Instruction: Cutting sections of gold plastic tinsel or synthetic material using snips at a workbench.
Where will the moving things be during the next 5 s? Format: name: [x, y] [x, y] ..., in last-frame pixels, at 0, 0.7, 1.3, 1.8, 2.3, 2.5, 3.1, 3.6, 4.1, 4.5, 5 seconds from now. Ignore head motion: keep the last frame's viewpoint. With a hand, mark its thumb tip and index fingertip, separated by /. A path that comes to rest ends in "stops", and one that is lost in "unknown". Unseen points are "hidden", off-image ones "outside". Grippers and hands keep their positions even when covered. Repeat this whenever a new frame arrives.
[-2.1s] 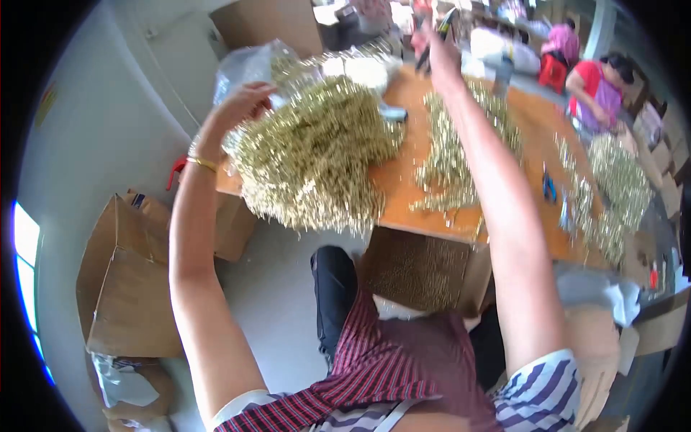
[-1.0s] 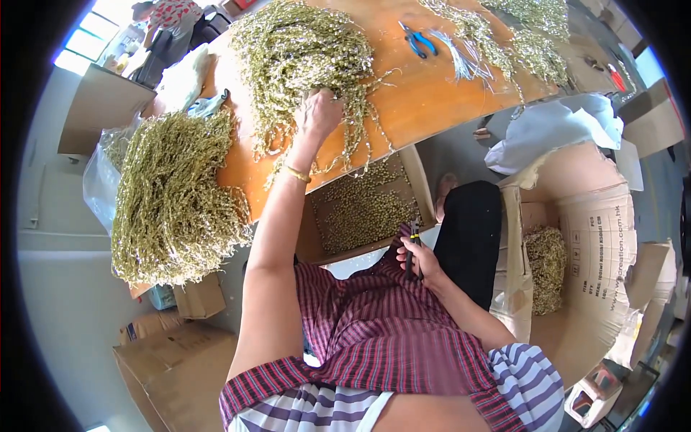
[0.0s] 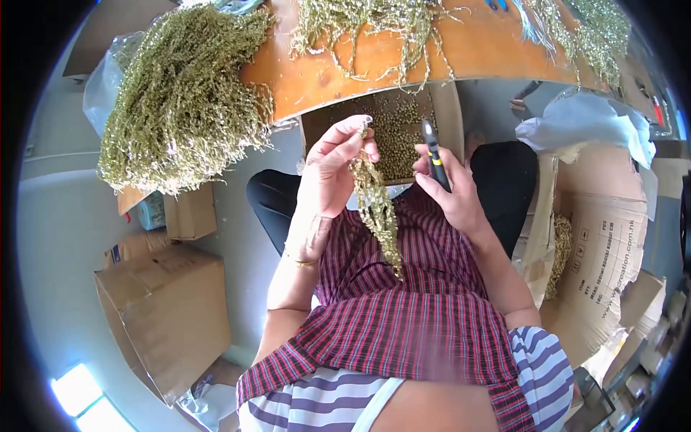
black and yellow snips: [435, 159] [410, 167] [406, 173] [401, 169] [403, 167] [404, 168] [400, 162] [399, 158] [402, 158] [395, 159] [385, 141]
small bundle of gold tinsel strands: [374, 197] [365, 156] [360, 207] [377, 158] [364, 205] [327, 147] [372, 205] [352, 188] [364, 160] stops
left hand: [357, 137]/[366, 121] [371, 150]/[371, 140] [378, 149]/[381, 164] [379, 160]/[375, 150] [372, 145]/[384, 156] [382, 162]/[379, 144] [378, 146]/[377, 147] [360, 142]/[376, 154] [374, 149]/[380, 154] [368, 155]/[365, 154] [370, 165]/[362, 151]
right hand: [421, 178]/[422, 152] [407, 187]/[413, 156] [405, 188]/[409, 171] [397, 183]/[397, 188] [400, 181]/[399, 178] [399, 178]/[395, 185] [396, 176]/[400, 171] [398, 173]/[399, 158] [399, 173]/[399, 156] [398, 166]/[403, 156] [372, 157]/[379, 143]

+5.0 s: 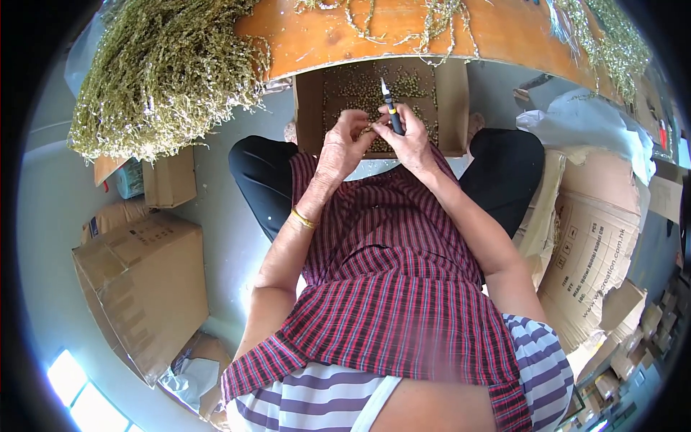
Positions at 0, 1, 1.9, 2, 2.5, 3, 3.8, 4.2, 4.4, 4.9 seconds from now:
black and yellow snips: [391, 110] [400, 101] [427, 111] [424, 119] [420, 133] [410, 130] [415, 133] [411, 129] [411, 135] [415, 136]
small bundle of gold tinsel strands: [367, 129] [391, 147] [379, 157] [384, 169] [375, 175] [319, 112] [370, 167] [322, 123] [391, 173] [385, 122]
left hand: [372, 134]/[364, 118] [367, 115]/[369, 110] [373, 115]/[384, 114] [371, 119]/[387, 116] [374, 127]/[397, 133] [382, 119]/[378, 111] [380, 123]/[391, 129] [376, 110]/[383, 107] [365, 110]/[392, 125] [388, 125]/[387, 122]
right hand: [374, 126]/[383, 112] [381, 117]/[385, 104] [417, 122]/[422, 99] [421, 129]/[427, 101] [422, 143]/[421, 121] [404, 147]/[404, 148] [415, 150]/[418, 128] [404, 146]/[403, 143] [410, 150]/[409, 135] [413, 155]/[417, 143]

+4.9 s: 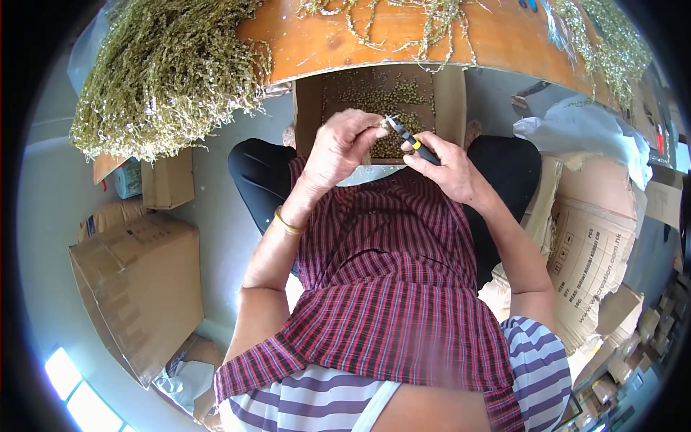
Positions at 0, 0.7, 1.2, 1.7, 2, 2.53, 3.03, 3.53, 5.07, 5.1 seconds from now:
black and yellow snips: [411, 141] [416, 135] [412, 136] [411, 138] [409, 142] [431, 143] [430, 140] [421, 139] stops
small bundle of gold tinsel strands: [382, 127] [385, 123] [399, 120] [384, 138] [385, 149] [410, 164] [404, 131] [398, 143] [390, 133] [391, 133]
left hand: [385, 131]/[385, 127] [383, 128]/[385, 116] [377, 124]/[382, 117] [380, 127]/[381, 120] [380, 130]/[379, 124] [397, 135]/[410, 135] [402, 137]/[392, 117] [393, 133]/[394, 126] [384, 139]/[379, 127] [385, 140]/[380, 128]
right hand: [409, 161]/[414, 149] [413, 152]/[416, 133] [416, 149]/[421, 128] [411, 153]/[417, 130] [409, 154]/[416, 133] [432, 147]/[432, 129] [425, 149]/[432, 130] [418, 151]/[424, 133] [410, 145]/[415, 128] [409, 147]/[413, 131]

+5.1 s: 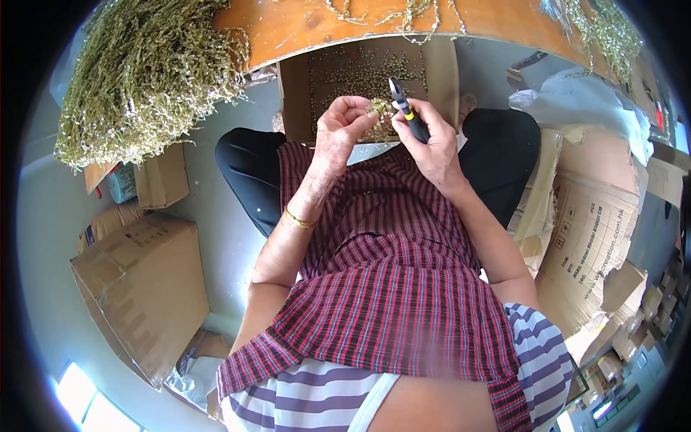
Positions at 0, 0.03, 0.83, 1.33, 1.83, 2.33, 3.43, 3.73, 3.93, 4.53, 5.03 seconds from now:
black and yellow snips: [407, 112] [409, 113] [388, 110] [387, 102] [391, 97] [386, 99] [393, 89] [398, 85] stops
small bundle of gold tinsel strands: [379, 109] [380, 109] [368, 122] [370, 115] [375, 110] [372, 113] [372, 118] [377, 105] [377, 112] [372, 112] [367, 113]
left hand: [373, 116]/[367, 105] [374, 117]/[368, 105] [378, 123]/[369, 109] [376, 120]/[370, 105] [373, 117]/[364, 99] [376, 120]/[371, 103] [365, 104]/[363, 101] [375, 119]/[372, 109] [362, 107]/[367, 101] [371, 108]/[365, 101] [369, 114]/[367, 101]
right hand: [401, 120]/[405, 103] [399, 123]/[403, 106] [393, 114]/[395, 94] [389, 112]/[390, 91] [385, 111]/[386, 93] [386, 113]/[387, 93] [378, 110]/[381, 90] [383, 105]/[384, 90] [386, 106]/[382, 88] stops

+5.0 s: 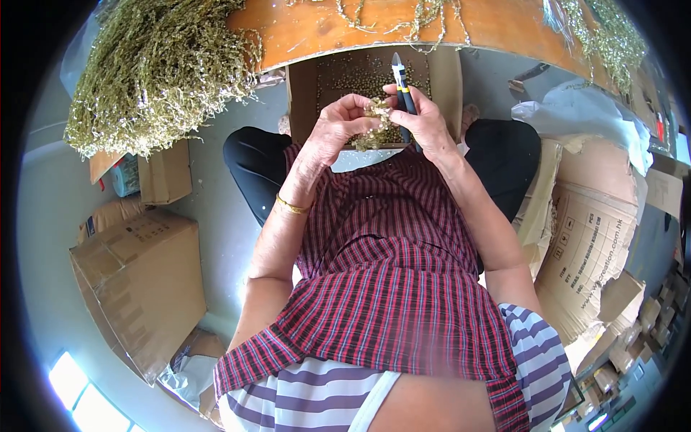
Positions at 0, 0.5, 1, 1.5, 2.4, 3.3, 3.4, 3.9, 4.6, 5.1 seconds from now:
small bundle of gold tinsel strands: [374, 119] [375, 117] [373, 117] [377, 104] [383, 106] [385, 108] [385, 108] [388, 108] [377, 109] [381, 118]
left hand: [376, 120]/[374, 107] [373, 113]/[370, 103] [367, 105]/[369, 101] [387, 123]/[371, 90] [370, 110]/[366, 110] [382, 121]/[377, 118] [387, 124]/[381, 119] [384, 121]/[386, 113] [376, 111]/[373, 112] [372, 103]/[379, 108]
right hand: [390, 114]/[387, 92] [380, 119]/[381, 100] [381, 118]/[381, 100] [389, 110]/[387, 93] [395, 106]/[392, 91] [394, 104]/[392, 89] [393, 108]/[391, 94] [397, 101]/[397, 89] [383, 110]/[387, 94] [392, 109]/[393, 93]

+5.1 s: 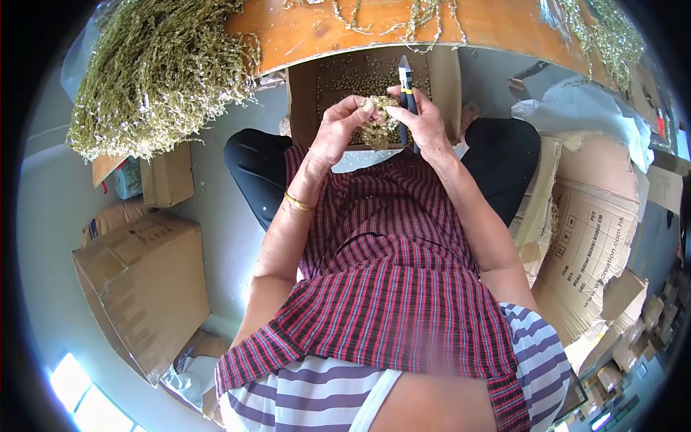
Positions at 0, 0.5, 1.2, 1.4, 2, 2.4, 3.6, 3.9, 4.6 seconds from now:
black and yellow snips: [407, 94] [395, 99] [411, 94] [419, 93] [401, 101] [398, 105] [413, 102] stops
small bundle of gold tinsel strands: [379, 119] [372, 116] [375, 114] [379, 112] [376, 108] [379, 112] [384, 128] stops
left hand: [370, 105]/[376, 109] [365, 109]/[371, 112] [358, 96]/[371, 101] [358, 97]/[369, 98] [379, 110]/[380, 105] [384, 119]/[386, 113] [376, 115]/[376, 111] [373, 117]/[377, 115] [375, 121]/[377, 118]
right hand: [390, 110]/[390, 94] [379, 115]/[382, 100] [394, 104]/[391, 89] [401, 100]/[399, 85] [392, 113]/[399, 93] [389, 118]/[400, 94] [397, 109]/[397, 95] [388, 118]/[386, 102] [395, 111]/[390, 102]

